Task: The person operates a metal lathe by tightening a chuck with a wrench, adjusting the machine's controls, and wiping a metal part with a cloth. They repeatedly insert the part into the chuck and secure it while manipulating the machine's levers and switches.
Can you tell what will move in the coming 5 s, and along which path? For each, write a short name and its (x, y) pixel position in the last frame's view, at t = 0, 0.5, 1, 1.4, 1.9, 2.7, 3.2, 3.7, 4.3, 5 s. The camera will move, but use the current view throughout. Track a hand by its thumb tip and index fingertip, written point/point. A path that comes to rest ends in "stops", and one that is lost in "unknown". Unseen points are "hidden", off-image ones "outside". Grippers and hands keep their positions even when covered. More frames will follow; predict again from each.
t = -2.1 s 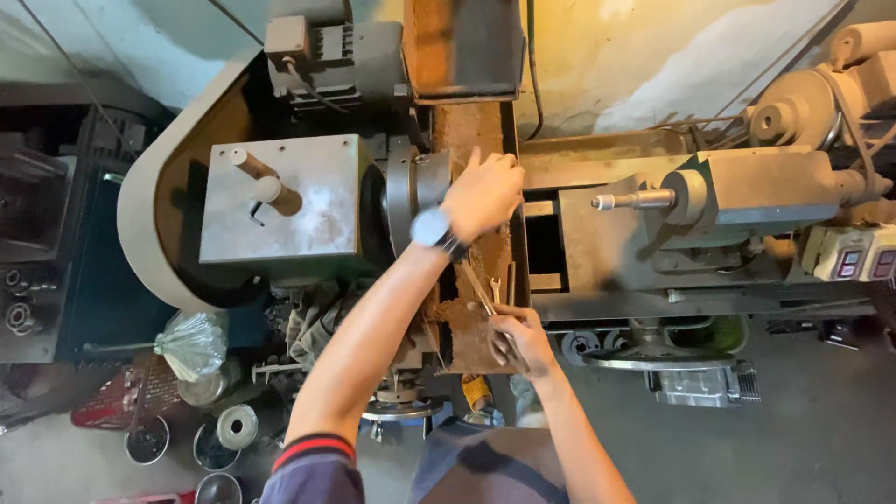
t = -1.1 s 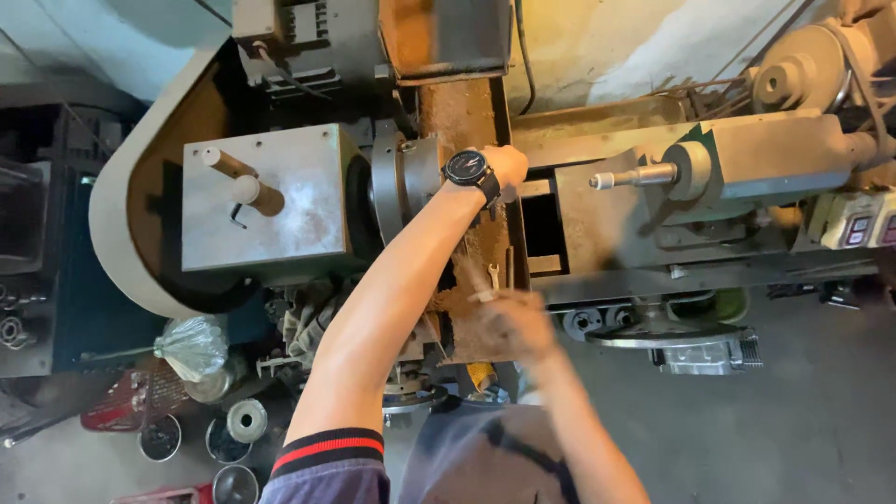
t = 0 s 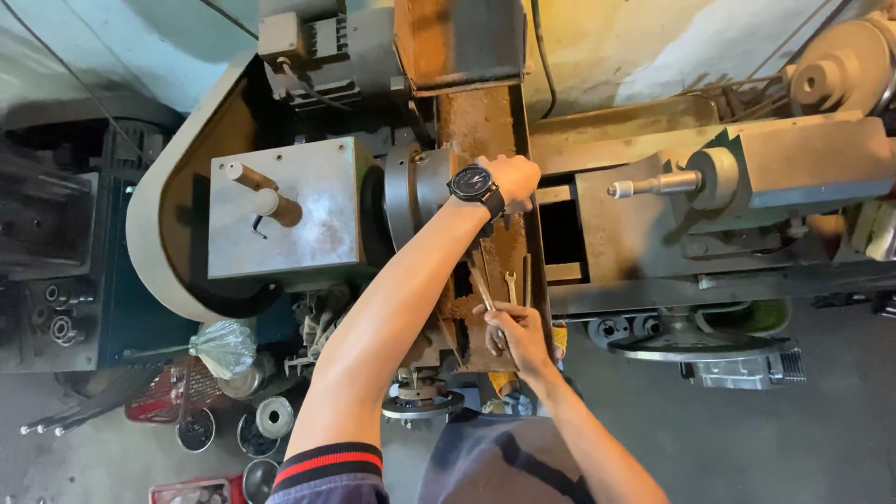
long flat metal hand tool: (486, 297) (482, 293) (480, 300) (484, 296) (536, 315) (514, 306) (528, 322) stops
short steel cylindrical pin: hidden hidden hidden hidden (570, 216) (292, 244) (295, 273) stops
green curved hinged chuck guard: (462, 42) (462, 42) (462, 42) (462, 42) (462, 42) (462, 42) outside outside (413, 196) (395, 207)
left hand: (524, 209)/(518, 192) (518, 203)/(517, 199) (515, 214)/(515, 199) (529, 206)/(521, 198) (567, 235)/(572, 212) (301, 239)/(275, 223) (413, 77)/outside outside (415, 360)/(318, 300) (433, 373)/(362, 353)
right hand: (489, 316)/(477, 312) (487, 309)/(474, 305) (484, 319)/(471, 317) (487, 316)/(472, 312) (544, 345)/(539, 343) (525, 342)/(525, 314) (554, 338)/(556, 333) (595, 329)/(594, 326) (566, 349)/(563, 342) (725, 377)/(715, 374)

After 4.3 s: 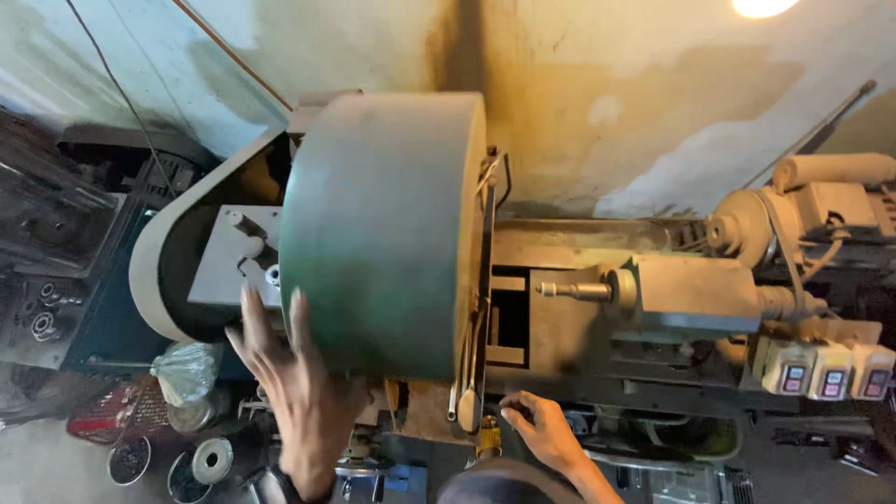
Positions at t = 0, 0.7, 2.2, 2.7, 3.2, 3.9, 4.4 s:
green curved hinged chuck guard: (385, 235) (381, 248) (485, 251) stops
large metal handwheel with crank: (658, 462) (658, 462) (671, 456) (661, 478) outside stops
left hand: (357, 371)/(291, 293) (379, 406)/(318, 366) (626, 481)/(618, 458) (622, 502)/(614, 476) (724, 412)/(708, 369) (712, 350)/(708, 318) (702, 355)/(696, 323)
right hand: (506, 413)/(505, 406) (658, 481)/(651, 478) (587, 502)/(578, 497) (646, 487)/(651, 482) (784, 422)/(805, 406) (785, 364)/(803, 344) (784, 374)/(796, 363)

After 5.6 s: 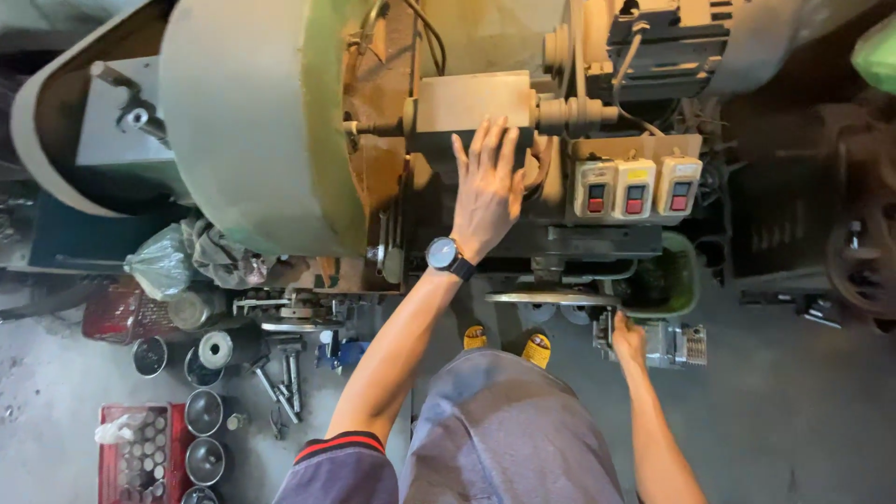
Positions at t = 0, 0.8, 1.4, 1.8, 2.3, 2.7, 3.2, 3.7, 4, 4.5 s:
large metal handwheel with crank: (553, 298) (546, 312) (543, 300) (540, 304) (547, 310) (541, 298) (543, 303) (546, 320) (545, 309) (539, 317)
left hand: (519, 174)/(513, 130) (513, 193)/(498, 141) (510, 189)/(494, 134) (511, 193)/(494, 137) (508, 193)/(493, 139) (511, 189)/(492, 132) (516, 192)/(497, 133) (502, 206)/(482, 149) (505, 200)/(484, 143) (507, 209)/(494, 152)
right hand: (619, 310)/(617, 320) (473, 329)/(473, 338) (571, 331)/(573, 342) (570, 334)/(578, 342) (472, 327)/(463, 335) (530, 331)/(527, 335) (569, 332)/(577, 344) (470, 335)/(462, 344) (523, 344)/(531, 344) (580, 341)/(596, 341)

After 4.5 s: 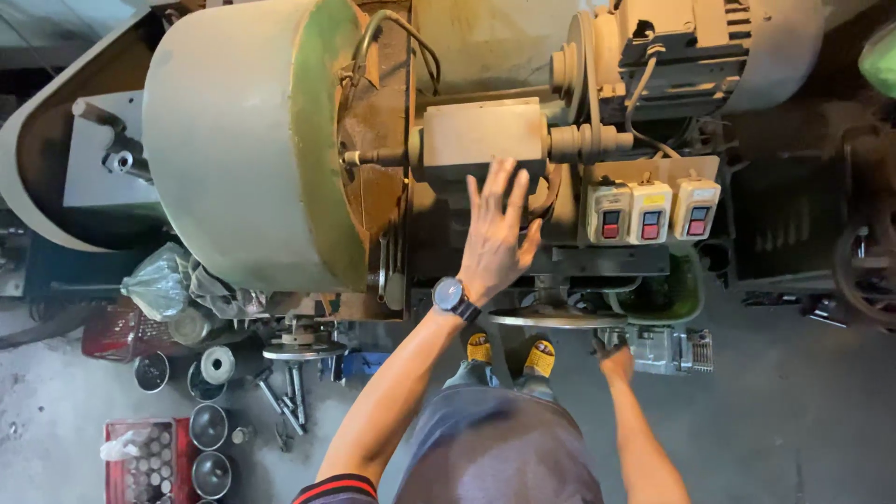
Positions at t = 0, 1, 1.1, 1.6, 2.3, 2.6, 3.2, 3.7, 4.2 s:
large metal handwheel with crank: (557, 319) (599, 327) (599, 327) (576, 328) (561, 328) (562, 308) (547, 311) (560, 298) (561, 291)
left hand: (534, 225)/(521, 169) (608, 270)/(623, 228) (621, 277)/(636, 234) (610, 291)/(614, 242) (561, 297)/(567, 276) (566, 293)/(571, 273) (565, 298)/(570, 278) (552, 304)/(554, 283) (328, 297)/(273, 268)
right hand: (597, 338)/(612, 337) (651, 282)/(665, 229) (662, 289)/(679, 240) (649, 281)/(672, 249) (477, 356)/(480, 346) (576, 353)/(568, 364) (483, 331)/(470, 320) (593, 335)/(608, 330) (420, 338)/(421, 323)

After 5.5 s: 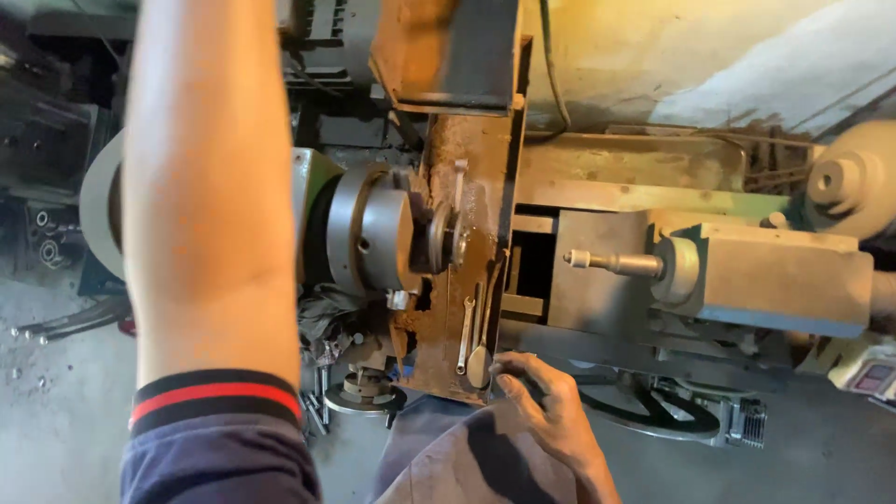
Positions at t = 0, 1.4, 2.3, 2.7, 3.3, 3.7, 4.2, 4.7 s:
short steel cylindrical pin: hidden (424, 393) (505, 246) (503, 228) (501, 221) (500, 227) (488, 234) (493, 225)
round lathe chuck: (371, 231) (371, 231) (389, 221) stops
green curved hinged chuck guard: (451, 53) (475, 48) stops
left hand: (328, 13)/outside (426, 389)/(434, 338) (368, 195)/(351, 163) (372, 195)/(358, 166) (372, 195)/(357, 167) (373, 196)/(360, 168) (373, 208)/(357, 170) (370, 209)/(356, 171)
right hand: (501, 382)/(498, 363) (464, 388)/(462, 351) (496, 274)/(503, 253) (482, 263)/(494, 234) (478, 261)/(489, 229) (483, 261)/(490, 233) (475, 176)/(452, 201) (480, 180)/(460, 204)

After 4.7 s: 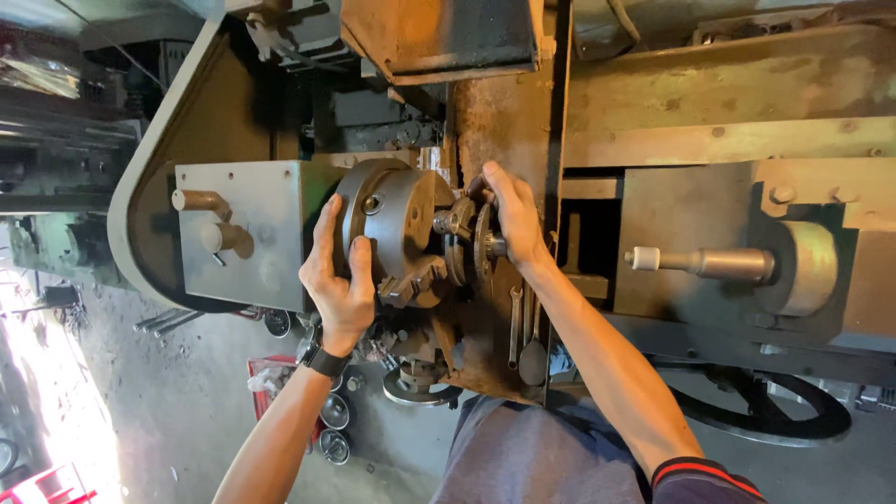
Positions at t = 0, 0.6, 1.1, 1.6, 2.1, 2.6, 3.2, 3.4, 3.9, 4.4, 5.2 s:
long flat metal hand tool: (533, 340) (533, 340) (533, 340) (553, 310) (589, 343) (517, 397) (508, 334) (506, 328) (527, 338) (513, 320) (544, 377)
short steel cylindrical pin: (497, 246) (493, 247) (479, 258) (479, 258) (479, 258) (479, 258) hidden hidden hidden hidden (627, 185)
round lathe chuck: (392, 234) (392, 237) (388, 218) (412, 218) (414, 195) (413, 216) (406, 190) stops
left hand: (358, 241)/(333, 201) (357, 245)/(333, 205) (359, 238)/(319, 200) (370, 238)/(329, 200) (390, 255)/(335, 226) (392, 265)/(326, 251) (549, 190)/(558, 176) (552, 187)/(565, 171) (553, 178)/(566, 165) (541, 201)/(555, 181) (571, 194)/(576, 187)
right hand: (491, 166)/(475, 196) (482, 174)/(482, 203) (550, 259)/(553, 248) (536, 354)/(567, 335) (574, 416)/(584, 394) (533, 471)/(519, 430) (506, 350)/(496, 317) (503, 349)/(492, 322) (524, 349)/(508, 333) (512, 333)/(505, 320) (552, 402)/(544, 390)

